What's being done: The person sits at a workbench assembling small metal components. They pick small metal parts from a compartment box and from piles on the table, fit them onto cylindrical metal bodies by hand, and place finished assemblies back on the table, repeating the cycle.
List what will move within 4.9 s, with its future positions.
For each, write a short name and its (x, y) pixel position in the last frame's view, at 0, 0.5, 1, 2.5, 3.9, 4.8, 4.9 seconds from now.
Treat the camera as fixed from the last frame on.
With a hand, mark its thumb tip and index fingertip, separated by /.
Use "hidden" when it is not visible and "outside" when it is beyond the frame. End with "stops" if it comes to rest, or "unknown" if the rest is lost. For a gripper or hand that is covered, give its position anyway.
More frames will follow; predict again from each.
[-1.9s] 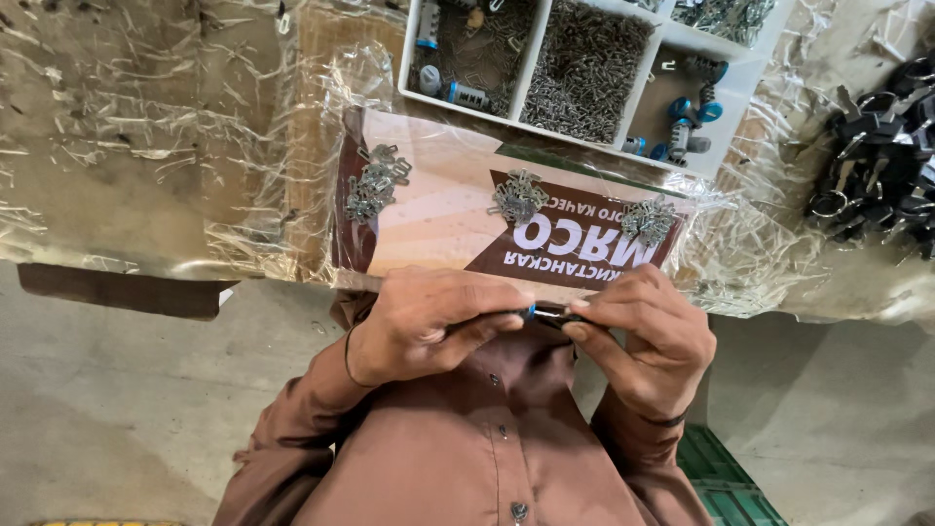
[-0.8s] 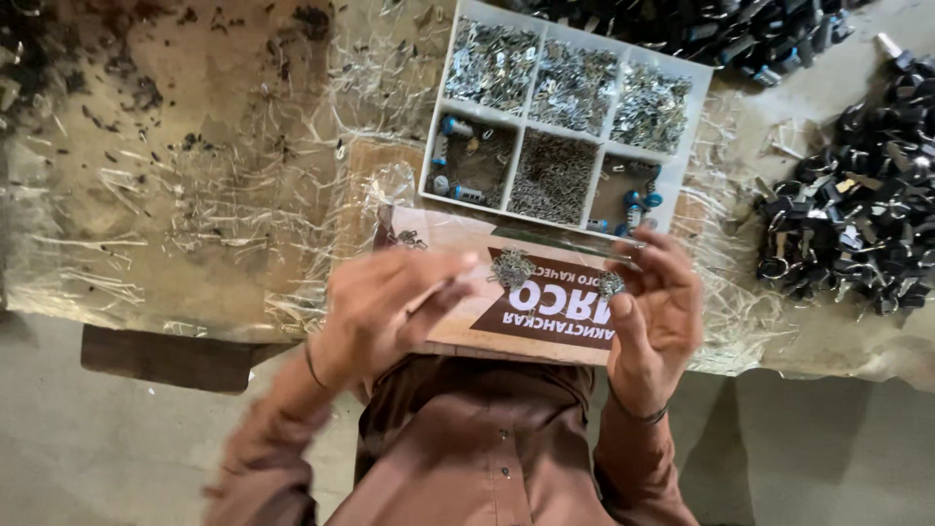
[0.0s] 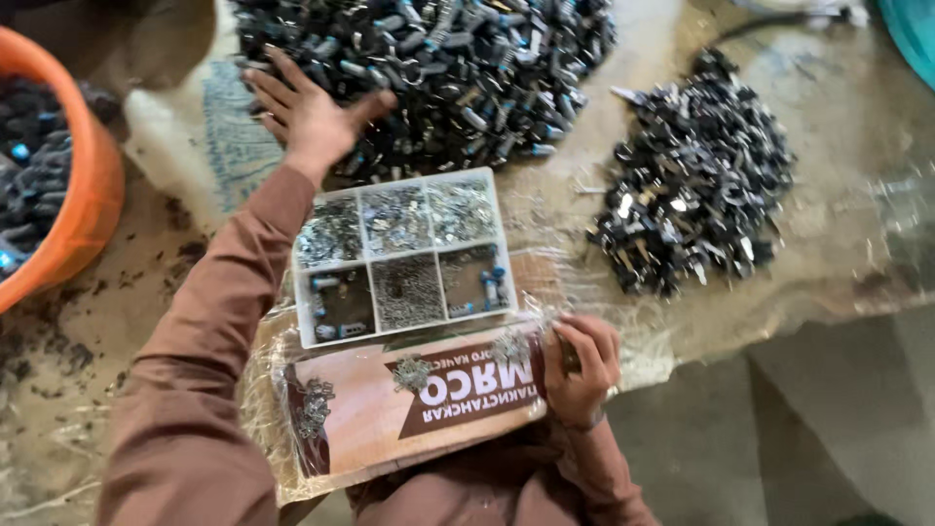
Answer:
black-headed keys on a ring: hidden hidden (667, 209) (559, 314) stops
left hand: (397, 95)/(252, 30) (359, 192)/(277, 96) (382, 323)/(386, 289) (397, 315)/(363, 277) (393, 316)/(369, 271) (397, 319)/(370, 285) (394, 318)/(370, 285)
right hand: (553, 332)/(560, 326) (635, 95)/(652, 56) (645, 186)/(656, 172) (423, 285)/(417, 267) (409, 280)/(414, 267) (416, 297)/(412, 287) (415, 299)/(409, 292)

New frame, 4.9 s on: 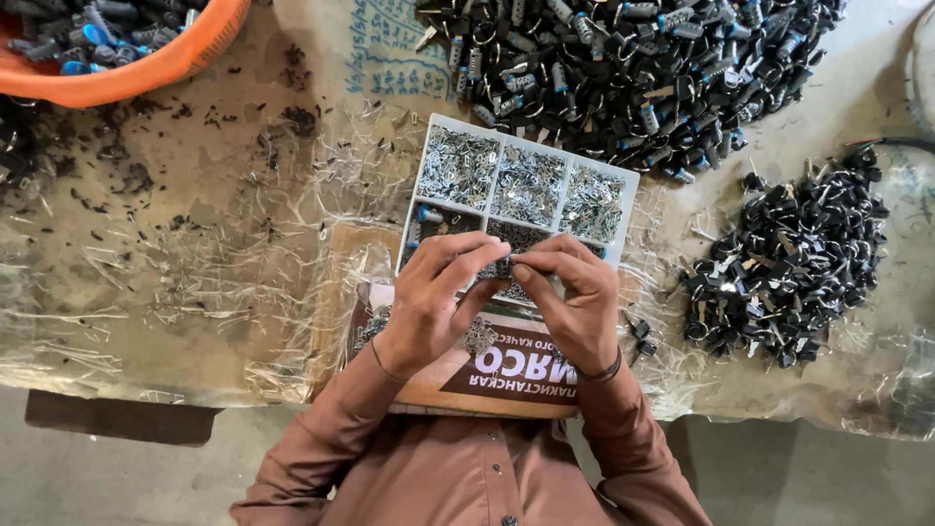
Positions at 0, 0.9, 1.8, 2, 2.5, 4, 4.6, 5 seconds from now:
left hand: (497, 280)/(502, 245) (496, 277)/(495, 240) (494, 278)/(505, 245) (494, 284)/(511, 252) (499, 280)/(500, 246) (509, 296)/(507, 256) (515, 301)/(510, 251) (508, 290)/(510, 247)
right hand: (520, 270)/(518, 261) (512, 256)/(516, 245) (521, 274)/(521, 266) (514, 272)/(520, 265) (527, 244)/(537, 239) (523, 271)/(527, 271) (533, 256)/(546, 244) (542, 248)/(547, 240)

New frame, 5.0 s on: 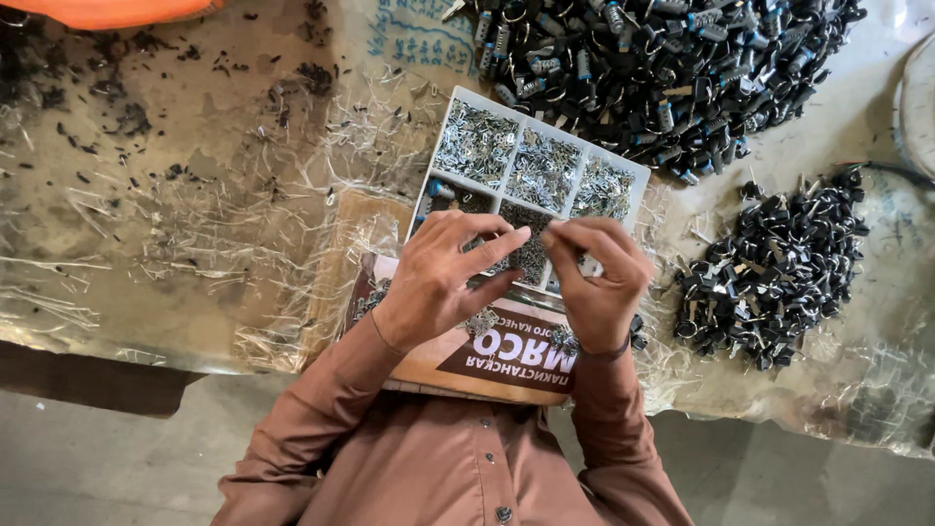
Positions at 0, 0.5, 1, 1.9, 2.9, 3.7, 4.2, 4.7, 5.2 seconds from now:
grey lock cylinder with blue cap: (519, 253) (511, 257) (514, 258) (512, 259) (518, 266) (505, 274) (540, 377) (477, 412) (426, 404)
left hand: (515, 274)/(523, 230) (507, 272)/(514, 235) (512, 274)/(519, 235) (510, 279)/(515, 238) (513, 270)/(521, 242) (507, 293)/(499, 253) (525, 384)/(535, 356) (477, 425)/(472, 391) (432, 414)/(416, 385)
right hand: (549, 236)/(555, 228) (528, 260)/(529, 256) (535, 258)/(536, 258) (527, 264)/(527, 259) (531, 262)/(531, 258) (511, 292)/(515, 271) (522, 383)/(522, 363) (494, 409)/(507, 398) (461, 401)/(491, 365)

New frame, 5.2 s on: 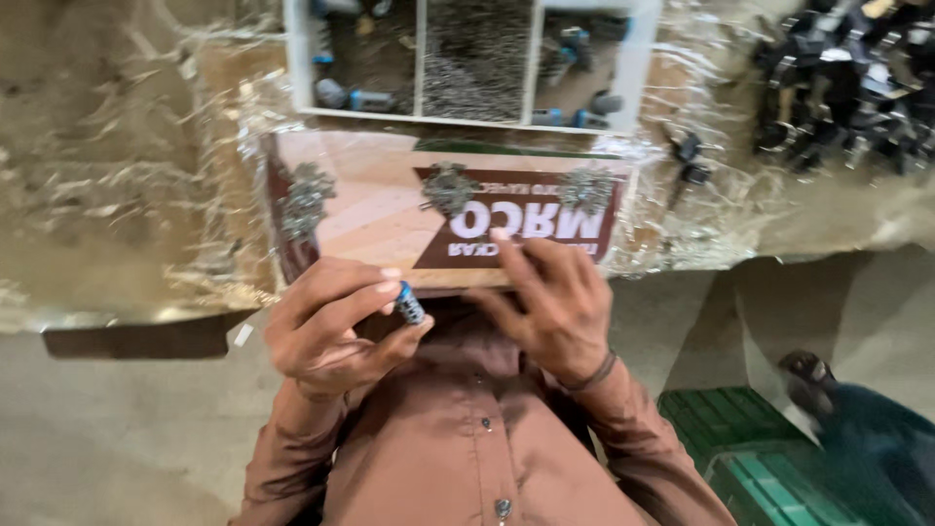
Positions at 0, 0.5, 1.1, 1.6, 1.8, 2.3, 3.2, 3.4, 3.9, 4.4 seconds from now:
grey lock cylinder with blue cap: (409, 304) (489, 320) (499, 308) (501, 313) (506, 334) (258, 289) (391, 306) (453, 317) (493, 315) (502, 315)
left hand: (423, 313)/(388, 284) (493, 337)/(477, 298) (506, 324)/(497, 286) (501, 329)/(504, 296) (500, 341)/(502, 309) (286, 301)/(226, 276) (410, 321)/(380, 281) (459, 337)/(443, 293) (495, 336)/(485, 286) (508, 330)/(498, 294)
right hand: (473, 289)/(498, 240) (507, 335)/(508, 322) (541, 302)/(554, 298) (515, 312)/(522, 306) (518, 345)/(515, 308) (356, 282)/(348, 220) (473, 299)/(448, 282) (501, 323)/(503, 318) (541, 281)/(551, 276) (518, 323)/(523, 317)

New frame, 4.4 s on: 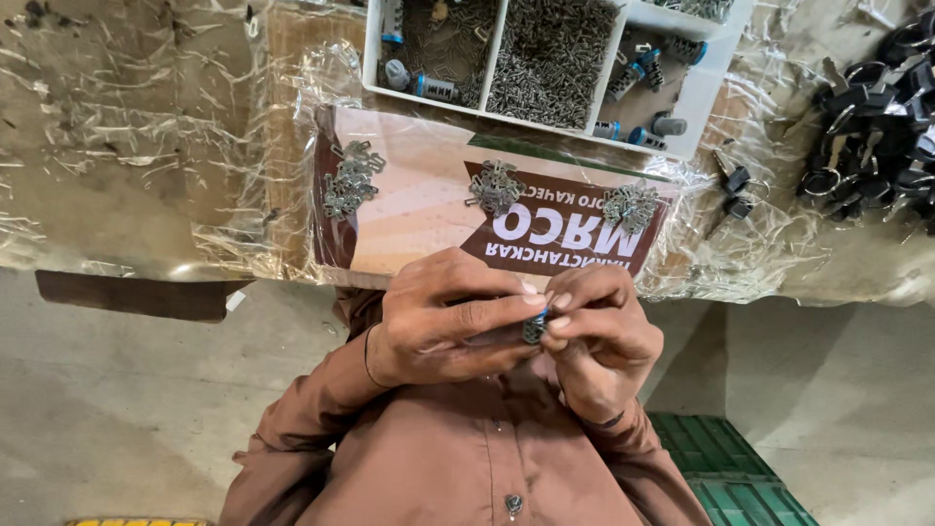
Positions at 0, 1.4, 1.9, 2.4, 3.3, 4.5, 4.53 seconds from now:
grey lock cylinder with blue cap: (535, 324) (479, 299) (515, 315) (521, 322) (486, 313) (528, 324) (528, 324)
left hand: (536, 339)/(537, 303) (484, 318)/(475, 274) (519, 337)/(514, 288) (521, 335)/(521, 300) (492, 334)/(480, 288) (528, 340)/(529, 298) (528, 340)/(530, 298)
right hand: (545, 333)/(552, 328) (501, 297)/(508, 272) (552, 296)/(565, 295) (540, 318)/(542, 318) (521, 297)/(537, 258) (535, 321)/(555, 316) (535, 320)/(554, 318)

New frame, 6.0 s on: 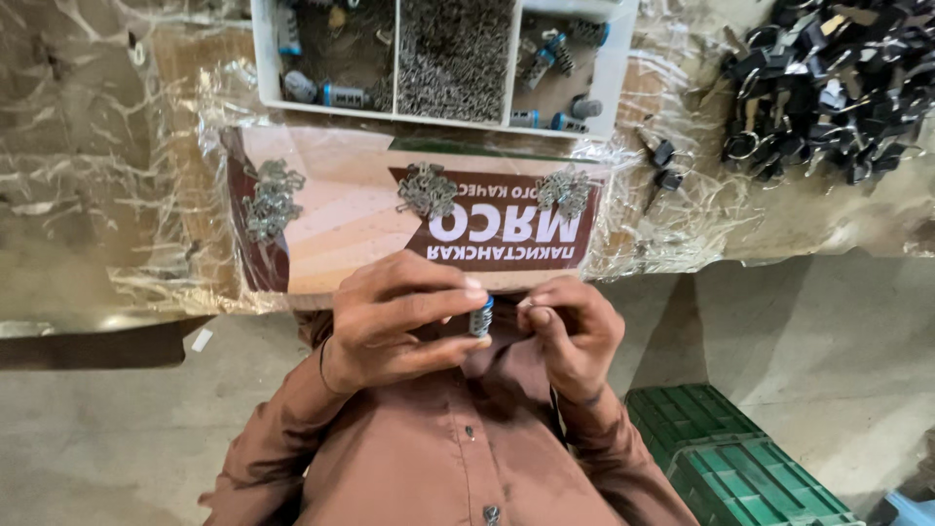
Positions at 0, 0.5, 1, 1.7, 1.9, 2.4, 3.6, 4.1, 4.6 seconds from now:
grey lock cylinder with blue cap: (481, 317) (480, 316) (466, 315) (369, 304) (436, 325) (443, 323) (467, 286) (482, 277) (479, 280)
black-headed keys on a ring: (663, 165) (663, 165) (663, 165) (663, 165) (663, 165) (663, 165) (663, 165) (635, 165) (643, 203)
left hand: (481, 339)/(477, 294) (478, 339)/(474, 295) (464, 336)/(454, 292) (381, 325)/(344, 281) (439, 344)/(419, 299) (448, 347)/(429, 298) (452, 293)/(468, 276) (475, 285)/(485, 259) (476, 288)/(478, 266)
right hand: (533, 299)/(537, 294) (492, 320)/(509, 320) (491, 303)/(493, 280) (451, 289)/(432, 274) (470, 324)/(472, 315) (501, 297)/(507, 300) (658, 179)/(707, 157) (620, 166)/(648, 152) (628, 206)/(652, 195)

